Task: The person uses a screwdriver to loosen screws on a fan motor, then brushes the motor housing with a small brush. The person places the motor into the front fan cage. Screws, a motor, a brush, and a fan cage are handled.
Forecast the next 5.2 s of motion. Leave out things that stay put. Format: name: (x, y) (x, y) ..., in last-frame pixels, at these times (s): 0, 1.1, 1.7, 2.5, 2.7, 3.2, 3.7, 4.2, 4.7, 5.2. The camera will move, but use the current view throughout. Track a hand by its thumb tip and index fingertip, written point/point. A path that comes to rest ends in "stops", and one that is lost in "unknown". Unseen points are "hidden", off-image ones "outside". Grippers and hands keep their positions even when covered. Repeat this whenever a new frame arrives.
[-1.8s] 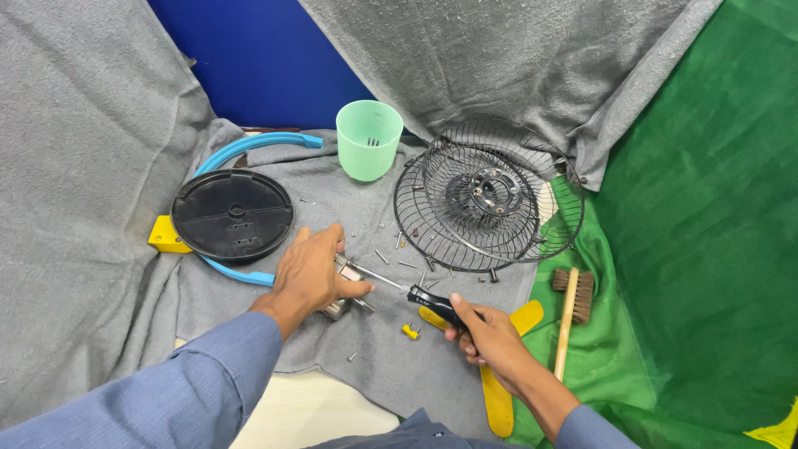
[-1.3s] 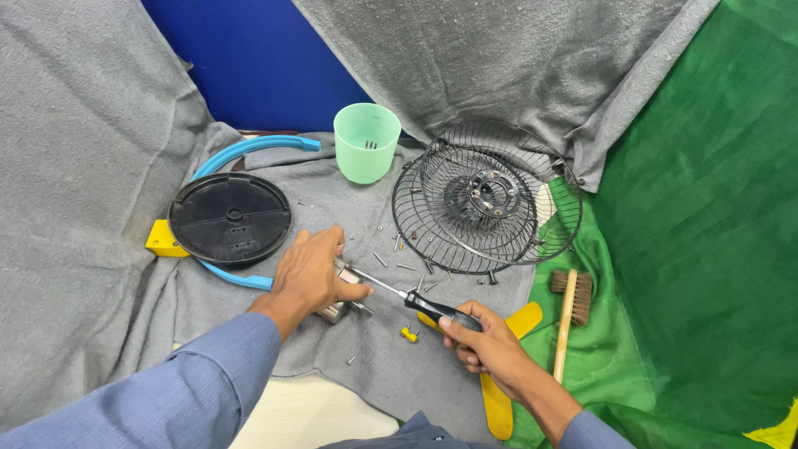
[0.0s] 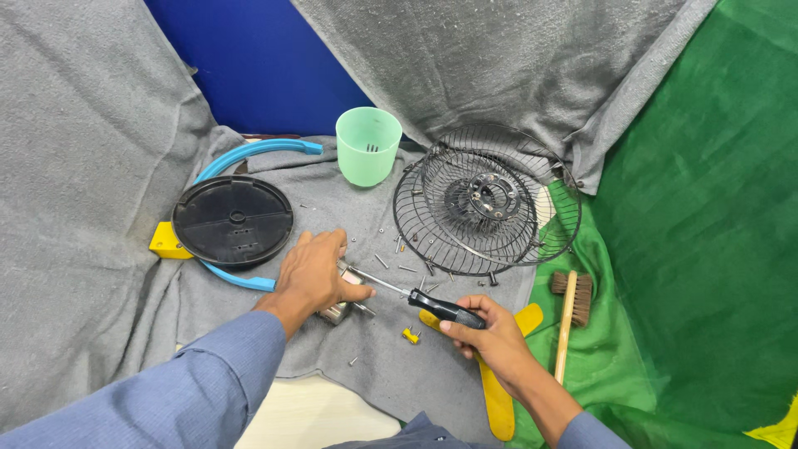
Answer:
right hand: (443, 326)/(453, 310) (448, 313)/(445, 333) (444, 323)/(452, 317) (447, 325)/(454, 323) (453, 312)/(453, 328) (446, 320)/(455, 327) (444, 334)/(455, 316) (446, 316)/(444, 329) (440, 327)/(456, 310) (429, 329)/(433, 310)

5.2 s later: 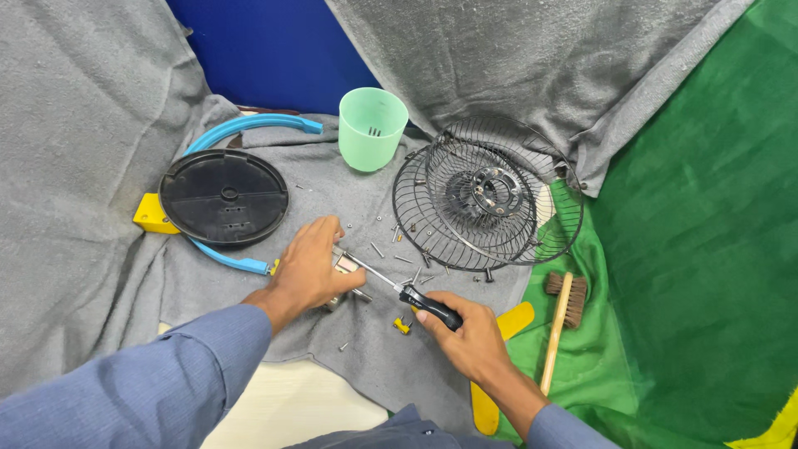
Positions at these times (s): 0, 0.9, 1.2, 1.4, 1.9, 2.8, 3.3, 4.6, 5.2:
black-handled screwdriver: (404, 292) (405, 294) (402, 301) (399, 302) (405, 295) (402, 295) (448, 283) (425, 272) (385, 244)
metal fan motor: (337, 274) (338, 276) (337, 276) (337, 275) (340, 272) (335, 275) (348, 275) (341, 259) (335, 258)
left hand: (360, 274)/(338, 236) (356, 276)/(339, 234) (354, 277)/(339, 235) (354, 279)/(338, 237) (357, 278)/(335, 240) (356, 279)/(330, 236) (368, 289)/(330, 242) (356, 289)/(350, 228) (318, 273)/(307, 240)
right hand: (420, 316)/(424, 298) (418, 295)/(405, 315) (416, 298)/(392, 326) (414, 304)/(398, 331) (414, 314)/(427, 304) (406, 301)/(407, 318) (447, 295)/(453, 316) (398, 300)/(406, 293) (375, 262)/(383, 256)

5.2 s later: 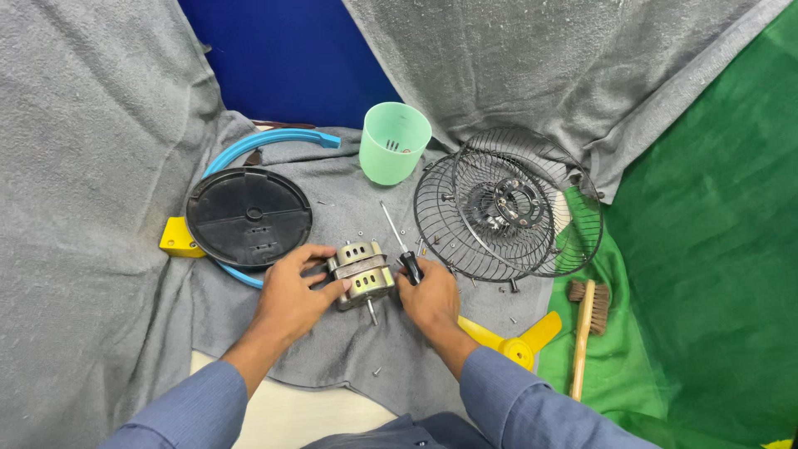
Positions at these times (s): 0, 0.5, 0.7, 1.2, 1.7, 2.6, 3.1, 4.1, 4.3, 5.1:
black-handled screwdriver: (407, 256) (405, 251) (404, 250) (424, 233) (401, 226) (393, 237) (422, 250) (411, 227) (412, 227) (427, 264)
left hand: (346, 288)/(332, 254) (373, 297)/(330, 244) (389, 300)/(338, 243) (385, 294)/(355, 245) (382, 291)/(363, 238) (381, 297)/(375, 241) (375, 309)/(385, 257) (382, 304)/(386, 256) (382, 304)/(387, 255) (386, 295)/(380, 253)
right hand: (398, 274)/(405, 267) (397, 272)/(408, 261) (399, 269)/(407, 265) (405, 260)/(401, 255) (403, 257)/(396, 257) (388, 261)/(386, 258) (405, 276)/(409, 276) (401, 238)/(410, 235) (401, 238)/(409, 237) (401, 277)/(402, 278)

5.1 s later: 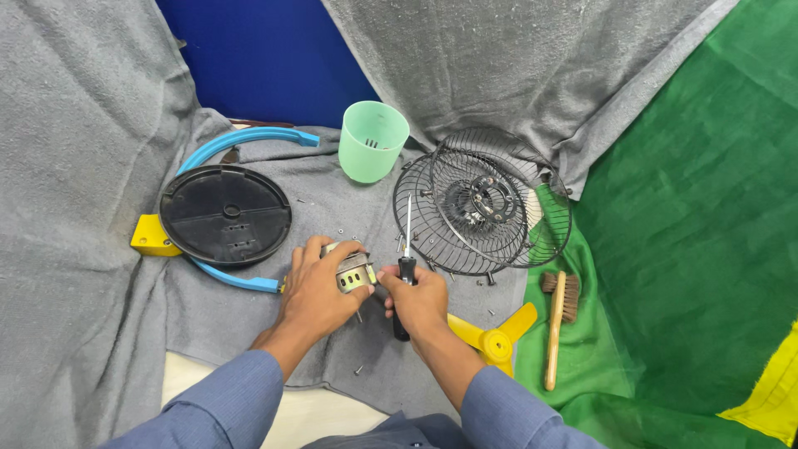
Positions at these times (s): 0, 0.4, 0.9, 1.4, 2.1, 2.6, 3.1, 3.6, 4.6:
black-handled screwdriver: (407, 261) (406, 269) (398, 261) (387, 264) (364, 266) (374, 261) (375, 262) (374, 259) (369, 272)
left hand: (367, 293)/(360, 251) (370, 293)/(361, 252) (366, 297)/(361, 254) (366, 299)/(362, 255) (360, 291)/(361, 256) (365, 281)/(353, 255) (354, 273)/(355, 254) (358, 276)/(357, 262) (349, 293)/(359, 266)
right hand: (381, 275)/(382, 275) (373, 291)/(382, 283) (374, 280)/(376, 274) (373, 286)/(374, 276) (369, 279)/(370, 273) (373, 285)/(373, 274) (368, 277)/(375, 267) (370, 276)/(373, 261) (363, 293)/(368, 271)

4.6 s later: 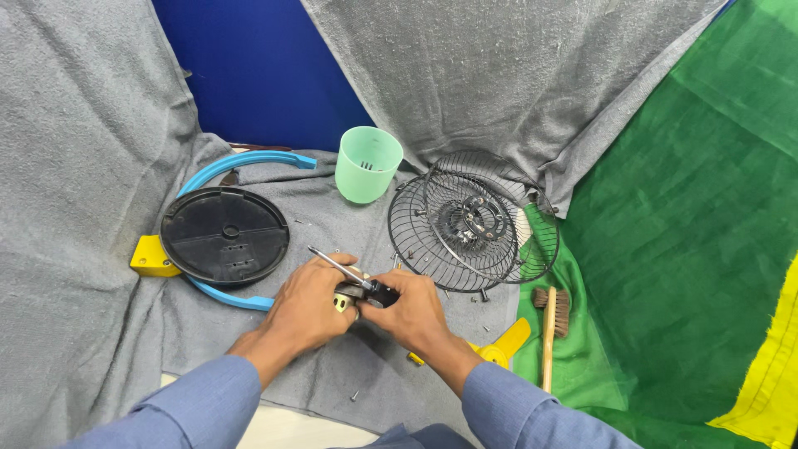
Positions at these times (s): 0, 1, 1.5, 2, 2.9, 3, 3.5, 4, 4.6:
black-handled screwdriver: (368, 286) (373, 292) (375, 282) (378, 278) (389, 279) (390, 278) (392, 276) (383, 289) (371, 302)
metal fan motor: (344, 294) (354, 288) (351, 283) (349, 277) (349, 279) (347, 278) (346, 275) (341, 273) (336, 275)
left hand: (349, 307)/(358, 280) (356, 316)/(357, 259) (351, 305)/(350, 254) (365, 327)/(350, 295) (370, 338)/(353, 300) (377, 332)/(354, 300) (377, 316)/(350, 292) (351, 304)/(332, 295) (335, 302)/(318, 294)
right hand: (362, 307)/(367, 285) (363, 307)/(372, 282) (357, 299)/(377, 289) (357, 299)/(374, 292) (360, 301)/(378, 293) (360, 301)/(377, 290) (363, 298)/(372, 287) (359, 304)/(357, 295) (360, 317)/(343, 301)

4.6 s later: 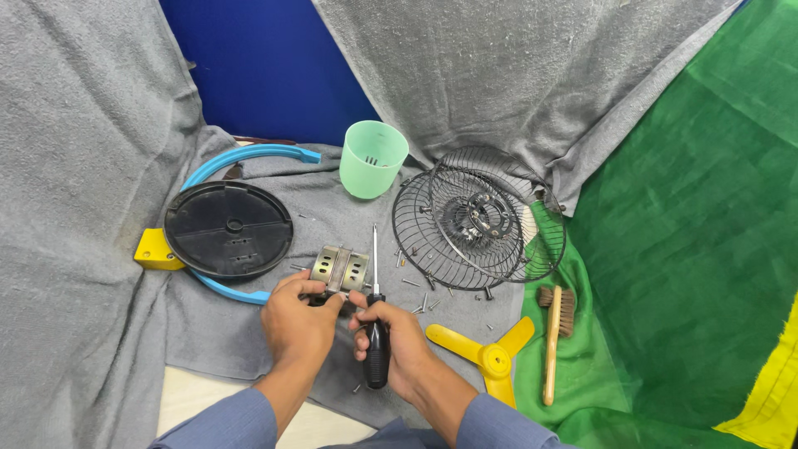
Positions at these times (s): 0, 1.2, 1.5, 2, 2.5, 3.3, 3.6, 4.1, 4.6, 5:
black-handled screwdriver: (375, 298) (364, 297) (376, 299) (405, 329) (406, 357) (398, 351) (394, 345) (396, 342) (395, 335) (394, 336)
left hand: (339, 298)/(322, 289) (327, 293)/(315, 281) stops
right hand: (365, 313)/(348, 297) (350, 314)/(339, 301) (361, 313)/(353, 296) (403, 354)/(410, 339) (410, 385)/(414, 364) (401, 377)/(405, 360) (398, 372)/(401, 354) (418, 387)/(419, 348) (430, 348)/(427, 367) (418, 368)/(423, 359)

